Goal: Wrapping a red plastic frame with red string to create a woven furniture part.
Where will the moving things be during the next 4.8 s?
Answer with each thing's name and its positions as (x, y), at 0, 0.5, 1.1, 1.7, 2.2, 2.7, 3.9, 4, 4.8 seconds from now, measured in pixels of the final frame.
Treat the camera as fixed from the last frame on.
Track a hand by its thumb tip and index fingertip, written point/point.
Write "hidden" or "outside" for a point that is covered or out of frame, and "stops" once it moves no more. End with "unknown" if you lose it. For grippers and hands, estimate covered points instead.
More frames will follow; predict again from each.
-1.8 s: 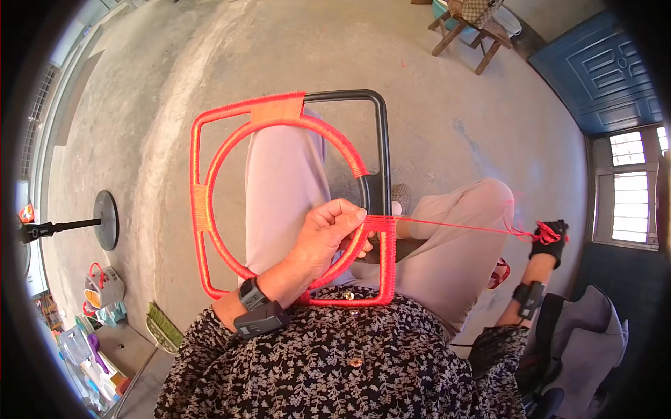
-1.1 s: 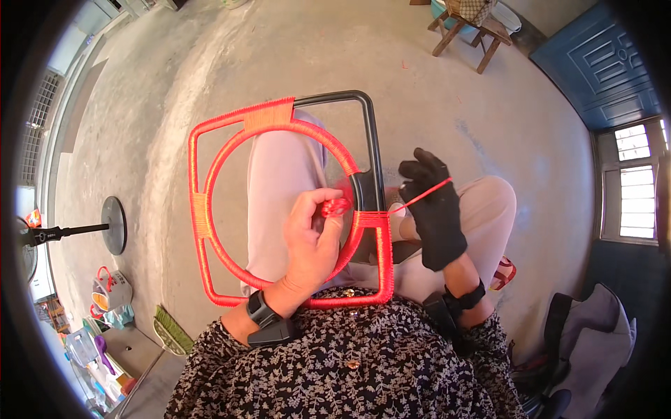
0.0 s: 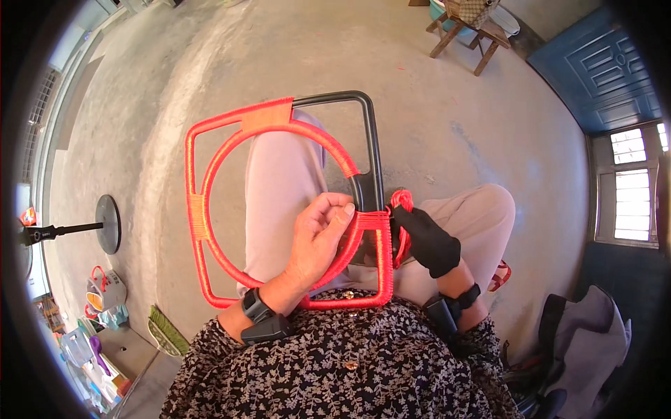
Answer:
bundle of red string: (403, 209) (426, 206) (391, 172) (360, 177) (520, 214) (412, 208) (337, 220) (327, 210) (527, 204)
left hand: (352, 208)/(354, 205) (353, 210)/(356, 220) (335, 194)/(352, 198) (349, 208)/(357, 203) (352, 211)/(356, 201) (356, 213)/(354, 210) (347, 217)/(351, 214) (338, 208)/(338, 201) (348, 209)/(344, 197)
right hand: (397, 227)/(390, 221) (439, 184)/(434, 199) (402, 199)/(399, 184) (383, 215)/(375, 207) (540, 197)/(522, 192) (394, 219)/(391, 222) (365, 225)/(363, 191) (378, 202)/(388, 166) (542, 191)/(536, 184)

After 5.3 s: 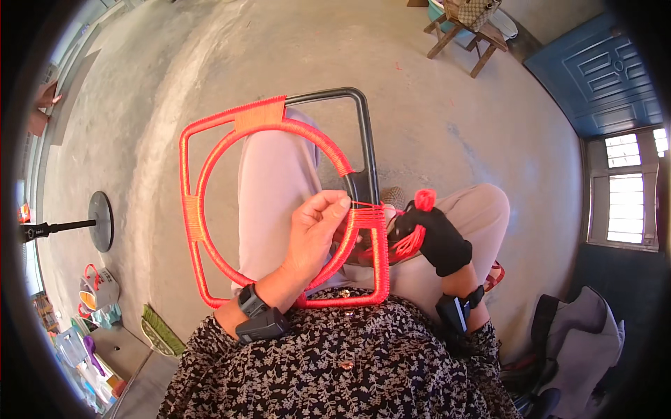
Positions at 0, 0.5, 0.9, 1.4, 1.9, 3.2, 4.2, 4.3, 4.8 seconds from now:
bundle of red string: (419, 218) (425, 198) (399, 206) (402, 214) (431, 205) (531, 217) (438, 215) (423, 228) (329, 196)
left hand: (343, 198)/(350, 199) (352, 208)/(356, 216) (352, 208)/(355, 218) (363, 224)/(361, 232) (353, 213)/(352, 219) (351, 210)/(354, 215) (349, 206)/(352, 212) (347, 207)/(351, 212) (332, 202)/(331, 189)
right hand: (405, 220)/(401, 221) (427, 181)/(423, 191) (391, 213)/(396, 223) (387, 219)/(386, 224) (436, 187)/(434, 187) (539, 209)/(532, 200) (432, 229)/(427, 215) (431, 249)/(423, 234) (381, 199)/(398, 158)

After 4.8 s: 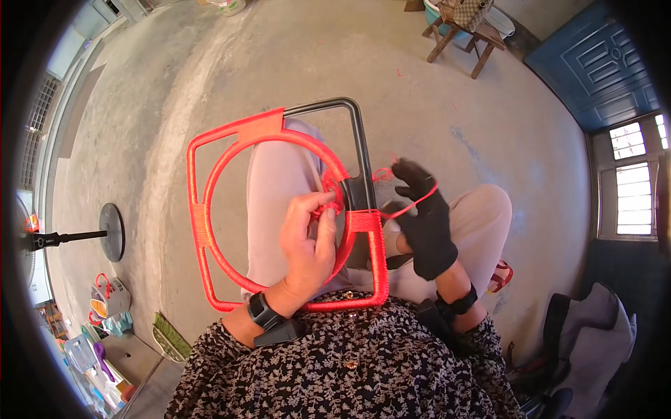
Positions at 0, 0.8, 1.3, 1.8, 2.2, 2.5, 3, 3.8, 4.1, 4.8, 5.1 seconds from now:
bundle of red string: (329, 206) (485, 201) (426, 212) (450, 197) (337, 181) (331, 190) (513, 216) (415, 264) (479, 201) (479, 219) (448, 214)
left hand: (332, 212)/(331, 199) (354, 215)/(353, 211) (350, 211)/(354, 220) (348, 212)/(355, 215) (337, 204)/(346, 199) (342, 212)/(350, 211) (345, 210)/(354, 207) (360, 219)/(359, 208) (359, 218)/(357, 216) stops
right hand: (380, 207)/(396, 166) (492, 194)/(485, 184) (432, 186)/(422, 198) (447, 174)/(437, 177) (402, 188)/(399, 184) (379, 226)/(371, 211) (524, 194)/(518, 196) (414, 247)/(411, 242) (490, 193)/(480, 191) (488, 199)/(474, 188) (454, 197)/(445, 184)

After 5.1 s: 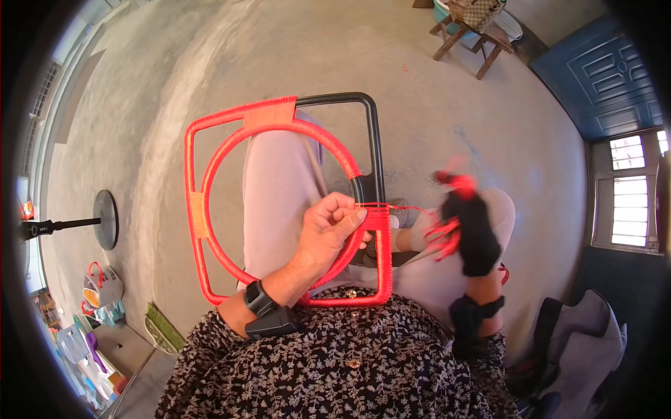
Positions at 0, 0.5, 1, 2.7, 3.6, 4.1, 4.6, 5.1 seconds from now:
bundle of red string: (451, 212) (404, 222) (543, 224) (430, 205) (446, 185) (364, 171) (361, 181) (511, 196)
left hand: (362, 211)/(360, 207) (361, 209)/(360, 209) (352, 206)/(355, 215) (352, 203)/(351, 198) (344, 197)/(355, 204) (329, 188)/(348, 188) (352, 209)/(362, 198) (344, 203)/(355, 194)
right hand: (458, 195)/(449, 182) (398, 222)/(395, 218) (558, 213)/(550, 205) (452, 197)/(445, 184) (436, 171)/(437, 173) (371, 204)/(363, 187) (372, 211)/(364, 197) (523, 189)/(512, 184)

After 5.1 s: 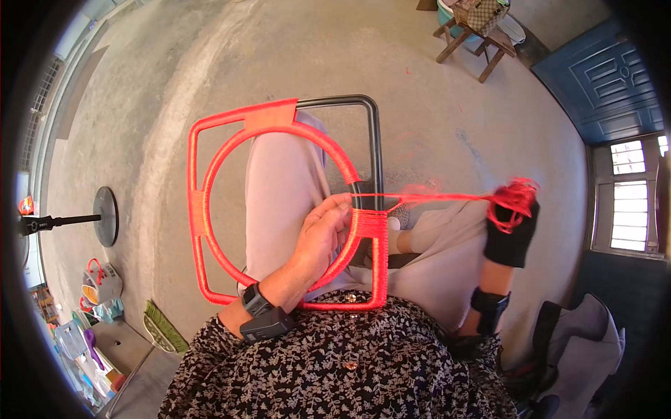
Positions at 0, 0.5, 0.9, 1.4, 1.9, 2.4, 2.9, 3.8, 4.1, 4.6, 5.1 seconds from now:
bundle of red string: (513, 200) (402, 220) (396, 239) (541, 224) (396, 257) (345, 213) (540, 197) (418, 199) (398, 205) (419, 219) (379, 206)
left hand: (346, 206)/(357, 198) (355, 210)/(358, 204) (357, 210)/(356, 206) (358, 211)/(360, 220) (353, 214)/(358, 213) (344, 213)/(344, 201) (347, 203)/(340, 189) (348, 200)/(354, 206) (352, 205)/(357, 214) (356, 211)/(360, 218) (328, 189)/(356, 192)
right hand: (524, 193)/(514, 188) (402, 212)/(398, 198) (380, 251)/(377, 235) (563, 213)/(559, 201) (373, 242)/(371, 211) (356, 211)/(347, 183) (530, 196)/(530, 193) (419, 179)/(410, 186) (383, 202)/(384, 208) (418, 206)/(410, 205) (383, 206)/(374, 173)

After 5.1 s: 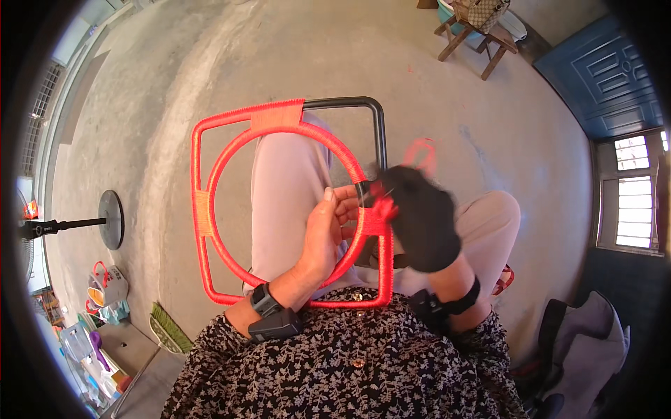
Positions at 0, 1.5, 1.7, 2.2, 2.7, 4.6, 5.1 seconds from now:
bundle of red string: (384, 204) (450, 184) (524, 212) (416, 211) (463, 214) (523, 199) (424, 210)
left hand: (333, 189)/(361, 191) (349, 206)/(361, 199) (353, 203)/(365, 197) (360, 205)/(364, 202) (355, 202)/(361, 211) (355, 201)/(356, 191) (355, 198)/(362, 202)
right hand: (388, 205)/(379, 172) (452, 188)/(450, 182) (515, 192)/(512, 185) (397, 210)/(395, 211) (473, 204)/(466, 190) (538, 184)/(530, 179) (406, 211)/(402, 221)

